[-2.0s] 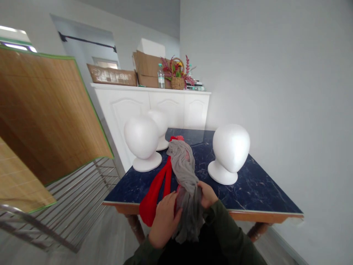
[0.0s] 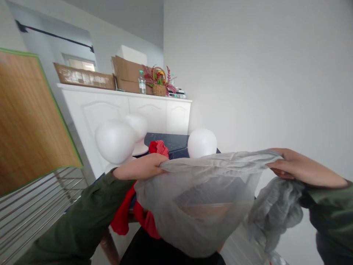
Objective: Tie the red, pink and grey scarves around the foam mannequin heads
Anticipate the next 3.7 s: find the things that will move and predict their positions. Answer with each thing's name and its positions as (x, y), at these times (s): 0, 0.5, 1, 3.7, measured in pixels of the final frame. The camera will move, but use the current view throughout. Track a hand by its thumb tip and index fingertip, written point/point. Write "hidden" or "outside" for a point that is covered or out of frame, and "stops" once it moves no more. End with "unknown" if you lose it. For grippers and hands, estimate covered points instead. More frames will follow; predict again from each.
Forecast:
grey scarf: (212, 188) (209, 185) (209, 186) (215, 180)
left hand: (172, 173)/(173, 175) (174, 171)/(174, 174) (167, 178)/(165, 183) (201, 184)/(202, 178)
right hand: (263, 165)/(274, 168) (262, 161)/(270, 172) (258, 153)/(248, 152) (197, 176)/(196, 176)

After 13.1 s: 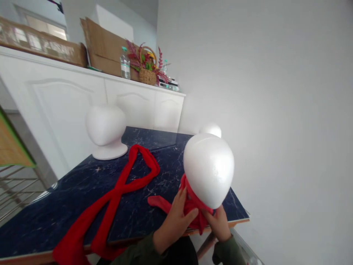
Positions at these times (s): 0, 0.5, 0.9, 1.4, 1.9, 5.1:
pink scarf: (193, 208) (215, 179) (211, 177) (210, 180) stops
red scarf: (116, 193) (116, 193) (116, 193) (137, 188) (178, 186) (167, 230)
white foam mannequin head: (208, 172) (225, 154) (223, 154) stops
left hand: (195, 210)/(190, 186) (216, 180)/(211, 164) (189, 182)/(186, 170) (134, 200)/(136, 201) (107, 170)/(100, 162) (172, 243)/(175, 246)
right hand: (204, 209)/(208, 194) (220, 177)/(222, 171) (219, 182)/(222, 174) (164, 202)/(153, 214) (172, 189)/(170, 190) (165, 251)/(170, 251)

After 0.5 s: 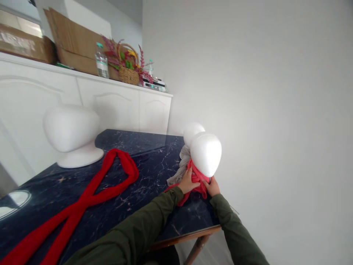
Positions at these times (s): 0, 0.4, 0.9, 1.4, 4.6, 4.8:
pink scarf: (197, 183) (191, 181) (190, 184) stops
red scarf: (83, 202) (83, 202) (103, 200) (155, 194) (130, 250) (127, 263)
left hand: (198, 184)/(194, 166) (167, 188)/(165, 176) (96, 216)/(101, 216) (68, 181)/(62, 172) (137, 264)/outside (135, 261)/(140, 261)
right hand: (203, 180)/(206, 173) (201, 186)/(206, 176) (132, 214)/(120, 230) (147, 197)/(147, 199) outside (139, 253)/(139, 257)

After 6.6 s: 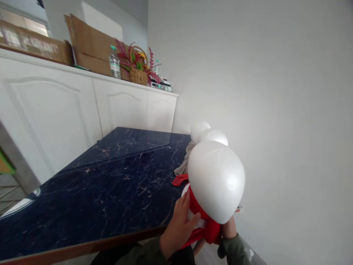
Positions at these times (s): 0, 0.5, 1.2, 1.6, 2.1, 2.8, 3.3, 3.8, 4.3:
red scarf: (205, 225) (224, 208) (226, 215) (226, 215) (226, 215) (226, 215) (225, 213) (198, 238) (150, 218)
white foam mannequin head: (215, 182) (234, 179) (233, 183) (233, 183) (233, 183) (233, 183) (232, 179) (205, 182) (154, 165)
left hand: (196, 214)/(191, 192) (210, 211)/(205, 191) (147, 210)/(155, 203) (149, 213)/(157, 206) (149, 213)/(157, 207) (151, 218)/(157, 211) (211, 213)/(211, 191) (194, 214)/(184, 185) (149, 196)/(146, 183)

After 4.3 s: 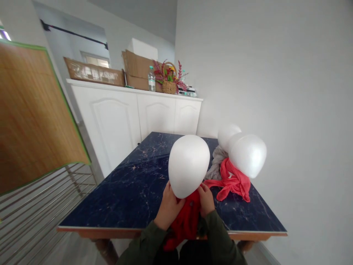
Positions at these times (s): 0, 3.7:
red scarf: (186, 217) (147, 184)
white foam mannequin head: (189, 166) (176, 155)
left hand: (183, 196)/(180, 183) (179, 189)/(180, 175)
right hand: (195, 185)/(195, 182) (187, 196)/(190, 181)

